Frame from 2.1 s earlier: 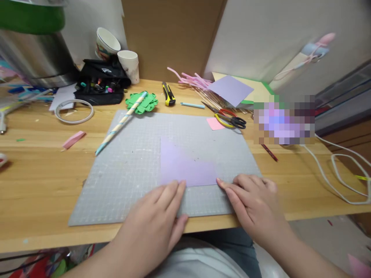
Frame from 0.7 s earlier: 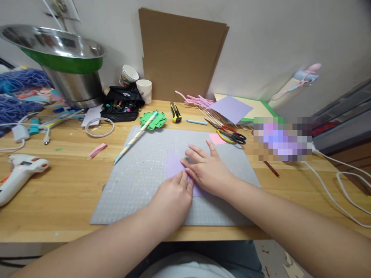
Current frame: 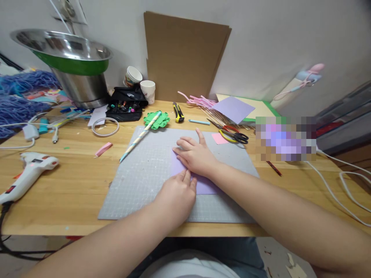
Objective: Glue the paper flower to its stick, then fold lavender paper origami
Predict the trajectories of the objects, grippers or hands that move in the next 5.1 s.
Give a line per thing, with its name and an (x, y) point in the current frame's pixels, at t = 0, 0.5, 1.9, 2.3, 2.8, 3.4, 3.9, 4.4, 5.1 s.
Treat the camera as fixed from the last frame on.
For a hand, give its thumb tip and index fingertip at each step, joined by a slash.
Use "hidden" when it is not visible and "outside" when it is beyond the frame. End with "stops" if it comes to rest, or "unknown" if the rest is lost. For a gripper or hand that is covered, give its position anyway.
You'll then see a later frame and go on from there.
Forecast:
lavender origami paper sheet: (184, 169) (191, 171) (195, 168) (196, 167) (197, 167) (198, 171) stops
left hand: (192, 190)/(194, 179) (192, 188)/(194, 178) (201, 197)/(219, 194) (197, 198)/(218, 194) (197, 196)/(219, 193) (194, 198)/(207, 197) (193, 196)/(206, 197) (194, 197)/(212, 194) (194, 204)/(207, 196)
right hand: (178, 155)/(174, 152) (196, 162)/(185, 163) (245, 205)/(222, 190) (244, 203)/(223, 190) (242, 203)/(222, 189) (223, 204)/(211, 197) (240, 203)/(222, 198) (243, 200)/(225, 193) (235, 207)/(218, 190)

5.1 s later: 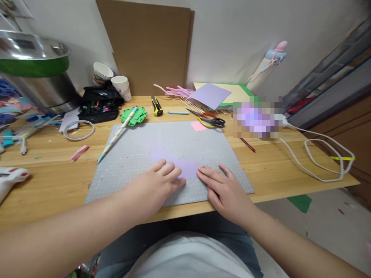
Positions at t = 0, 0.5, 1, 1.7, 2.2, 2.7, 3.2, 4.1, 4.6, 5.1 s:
lavender origami paper sheet: (173, 161) (171, 166) (171, 168) (171, 167) (170, 168) (168, 164) (158, 164) (175, 180) (183, 189) (183, 188)
left hand: (172, 191)/(184, 182) (144, 196)/(163, 187) (124, 203)/(151, 193) (141, 198)/(157, 189) (127, 200)/(151, 192) (165, 196)/(177, 178) (156, 169)/(161, 172) (165, 174)/(173, 167) (162, 187)/(171, 184) (154, 187)/(155, 185)
right hand: (211, 187)/(195, 175) (211, 188)/(196, 175) (211, 188)/(196, 175) (211, 188)/(196, 175) (209, 186)/(196, 176) (183, 180)/(187, 175) (176, 186)/(173, 169) (193, 167)/(187, 153) (191, 186)/(180, 177) (198, 186)/(192, 184)

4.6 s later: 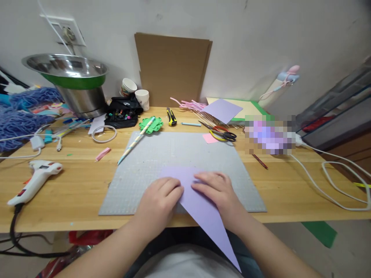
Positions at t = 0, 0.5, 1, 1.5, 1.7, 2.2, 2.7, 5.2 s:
lavender origami paper sheet: (196, 197) (195, 197) (190, 176) (190, 175) (188, 175) (187, 175) (186, 173) (192, 176)
left hand: (176, 192)/(185, 191) (168, 192)/(168, 191) (167, 182)/(162, 188) (173, 191)/(186, 189) (178, 199)/(190, 192) (169, 206)/(173, 190) (169, 206)/(180, 192) (181, 189)/(175, 176)
right hand: (203, 196)/(194, 185) (210, 196)/(204, 194) (205, 182)/(211, 191) (204, 183)/(211, 188) (201, 187)/(199, 181) (206, 206)/(199, 191) (188, 200)/(181, 189) unknown

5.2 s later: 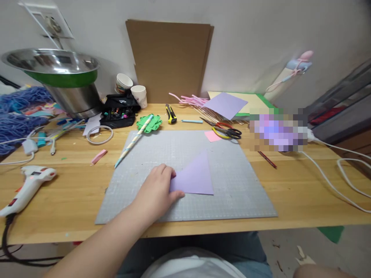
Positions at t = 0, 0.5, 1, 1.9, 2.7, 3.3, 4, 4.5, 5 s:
lavender origami paper sheet: (194, 178) (196, 177) (179, 192) (198, 145) (186, 150) (188, 185) (189, 189) stops
left hand: (182, 192)/(176, 179) (182, 192)/(174, 187) (178, 180)/(181, 177) (165, 144)/(167, 149) (182, 157)/(188, 163) (162, 148)/(158, 135) (174, 177)/(185, 165) (179, 175)/(184, 165) (180, 175)/(185, 165)

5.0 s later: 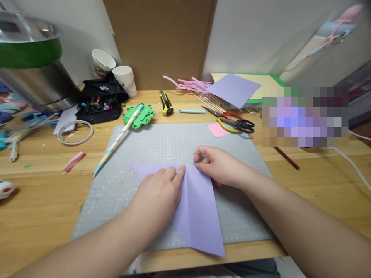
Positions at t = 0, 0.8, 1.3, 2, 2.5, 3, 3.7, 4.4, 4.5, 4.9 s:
lavender origami paper sheet: (190, 205) (188, 203) (188, 201) (185, 201) (182, 201) (175, 192) (171, 194) (172, 199) (172, 200) (179, 188)
lavender paper strip: hidden hidden hidden hidden hidden (210, 185) (180, 120) stops
left hand: (178, 184)/(184, 170) (178, 185)/(183, 169) (181, 190)/(182, 168) (184, 218)/(185, 175) (189, 235)/(183, 174) (183, 212)/(179, 175) (164, 188)/(164, 169) (168, 191)/(167, 174) (169, 182)/(165, 175) (167, 158)/(164, 160)
right hand: (198, 168)/(196, 164) (200, 173)/(198, 166) (208, 186)/(205, 175) (216, 211)/(213, 203) (216, 223)/(218, 216) (237, 190)/(233, 188) (183, 155)/(181, 152) (183, 165)/(180, 160) (180, 167)/(178, 161) (182, 161)/(177, 179)

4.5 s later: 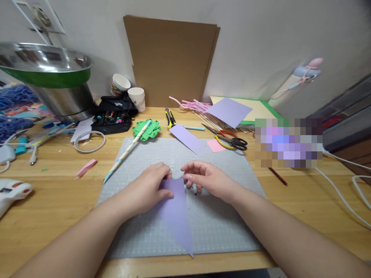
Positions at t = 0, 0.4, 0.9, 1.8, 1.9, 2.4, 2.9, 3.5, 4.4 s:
lavender origami paper sheet: (175, 207) (183, 195) (185, 194) (184, 169) (184, 170) (182, 171) (183, 168) (187, 186) (182, 199)
left hand: (173, 190)/(170, 184) (174, 168)/(171, 170) (172, 165)/(171, 164) (172, 180)/(186, 174) (171, 182)/(185, 177) (171, 185)/(186, 177) (174, 184)/(184, 174) (170, 203)/(181, 203) (188, 226)/(201, 208)
right hand: (184, 177)/(182, 172) (187, 171)/(181, 187) (186, 167)/(173, 185) (193, 164)/(187, 156) (197, 160)/(195, 149) (202, 178)/(184, 170) (200, 184)/(184, 174) (225, 192)/(202, 190) (201, 188)/(209, 197)

